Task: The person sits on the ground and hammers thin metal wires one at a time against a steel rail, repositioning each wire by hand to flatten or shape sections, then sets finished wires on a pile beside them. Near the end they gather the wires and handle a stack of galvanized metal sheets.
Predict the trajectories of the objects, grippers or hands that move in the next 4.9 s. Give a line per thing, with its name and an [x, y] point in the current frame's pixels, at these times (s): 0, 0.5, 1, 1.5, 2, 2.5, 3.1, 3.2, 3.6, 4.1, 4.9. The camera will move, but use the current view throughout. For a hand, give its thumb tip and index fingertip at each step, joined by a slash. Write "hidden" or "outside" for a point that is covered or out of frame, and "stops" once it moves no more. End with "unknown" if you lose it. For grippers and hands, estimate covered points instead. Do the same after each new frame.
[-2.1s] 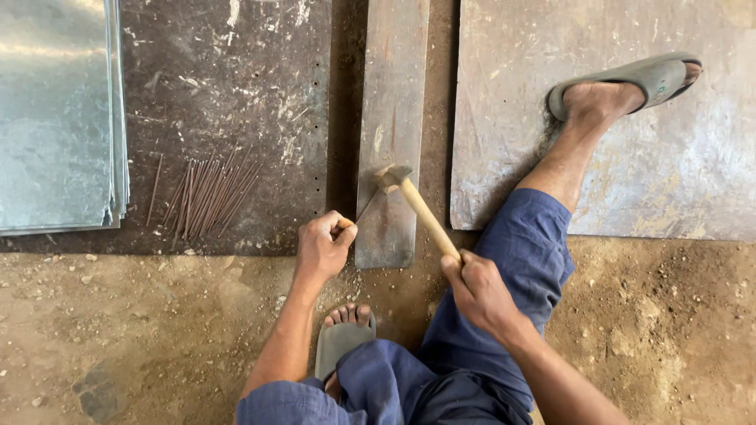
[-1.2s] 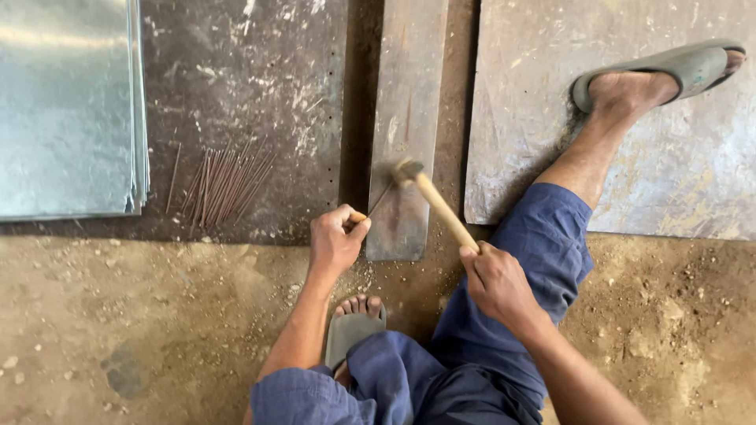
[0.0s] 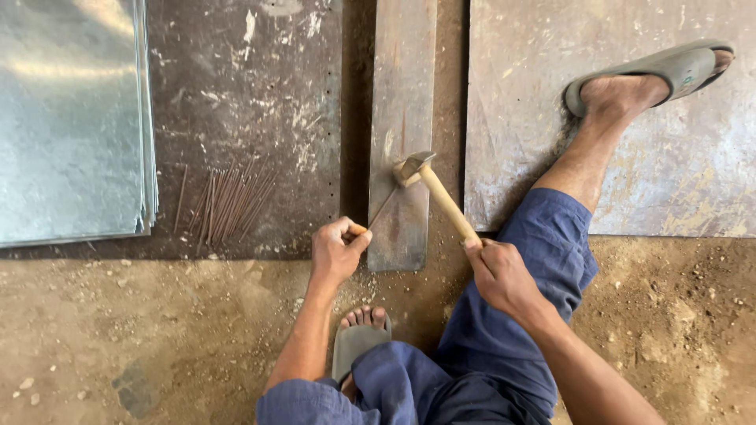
wooden-handled hammer: [443, 198] [449, 206] [457, 201] [445, 210] [455, 210] [460, 215] [438, 238] [440, 237] [441, 235] [436, 233] [431, 231]
bundle of rusty wires: [230, 203] [230, 203] [230, 203] [230, 203] [230, 203] [230, 203] [230, 203] [218, 200] [234, 198] [251, 198] [241, 206]
left hand: [369, 234]/[363, 234] [371, 237]/[364, 235] [372, 240]/[364, 239] [375, 241]/[366, 237] [377, 239]/[365, 236] [376, 238]/[366, 236] [254, 210]/[224, 201] [261, 208]/[193, 178] [258, 205]/[215, 182] [262, 198]/[244, 167] [262, 207]/[244, 168]
right hand: [469, 248]/[480, 272] [472, 249]/[480, 270] [478, 251]/[485, 275] [475, 257]/[485, 279] [480, 257]/[486, 277] [477, 263]/[481, 283] [459, 285]/[474, 308] [460, 284]/[475, 307] [458, 281]/[470, 306] [453, 280]/[462, 300] [447, 279]/[456, 296]

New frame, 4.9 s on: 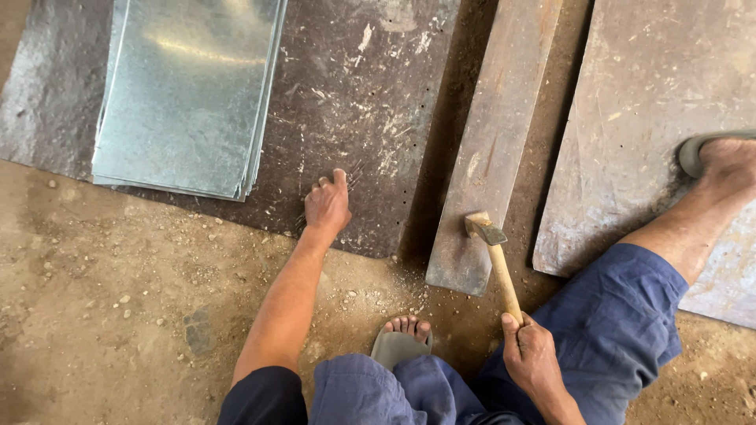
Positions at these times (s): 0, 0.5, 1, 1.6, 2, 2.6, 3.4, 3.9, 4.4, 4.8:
wooden-handled hammer: [499, 262] [498, 258] [496, 251] [502, 258] [501, 264] [502, 263] [503, 264] [589, 298] outside outside
bundle of rusty wires: [327, 198] [317, 200] [212, 307] [194, 324] [194, 329] [193, 327] [195, 322] hidden hidden hidden
steel rail: [494, 144] [494, 144] [494, 144] [494, 144] [494, 144] [494, 144] [494, 144] [494, 144] [494, 144] [515, 147]
left hand: [343, 203]/[336, 165] [329, 199]/[312, 171] [225, 303]/[201, 291] [195, 307]/[165, 314] [191, 308]/[154, 326] [198, 307]/[150, 321] [206, 308]/[157, 302] [357, 214]/[316, 187] [460, 242]/[454, 216] [516, 275]/[498, 263]
right hand: [505, 314]/[511, 335] [503, 294]/[509, 310] [496, 284]/[500, 303] [502, 289]/[507, 310] [499, 290]/[508, 313] [493, 299]/[511, 305] [492, 305]/[510, 318] [561, 359]/[563, 380] outside [581, 351]/[582, 341]

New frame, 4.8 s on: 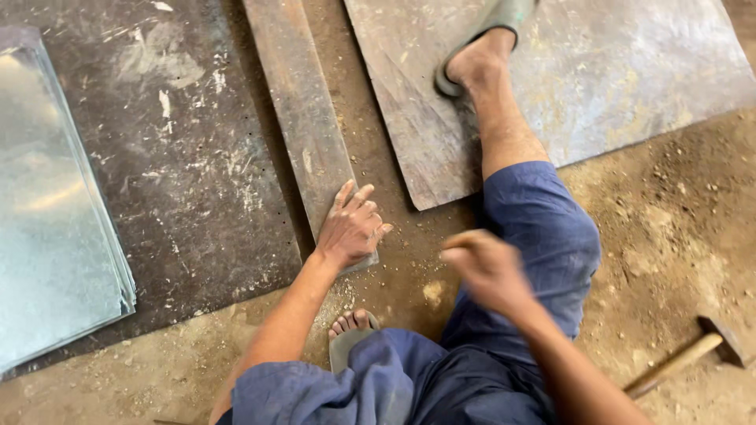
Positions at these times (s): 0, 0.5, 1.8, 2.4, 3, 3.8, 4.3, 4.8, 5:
steel rail: [307, 132] [308, 140] [283, 151] [248, 166] [219, 168] [207, 167] [196, 153] [192, 165] [195, 164]
left hand: [389, 226]/[374, 226] [381, 217]/[362, 216] [283, 222]/[262, 215] [235, 223]/[244, 229] [201, 249]/[203, 246] [194, 250]/[205, 252] [140, 250]/[164, 261] [93, 259]/[120, 256] [81, 296]/[112, 301]
right hand: [451, 255]/[452, 246] [330, 260]/[350, 255] [320, 241]/[289, 237] [280, 257]/[261, 257] [210, 251]/[209, 278] [170, 218]/[177, 226] [133, 218]/[149, 205] [142, 232]/[162, 230] [194, 249]/[177, 283]

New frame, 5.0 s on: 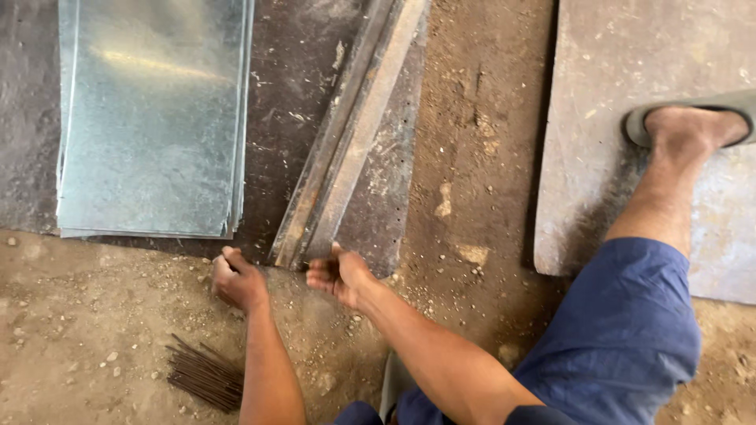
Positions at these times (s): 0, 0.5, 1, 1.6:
steel rail: [348, 132] [335, 144] [364, 162] [467, 150]
left hand: [216, 223]/[232, 235] [219, 200]/[226, 227] [212, 205]/[217, 231] [242, 205]/[242, 228]
right hand: [328, 223]/[296, 246] [300, 223]/[257, 222] [349, 245]/[323, 240] [472, 267]/[444, 255]

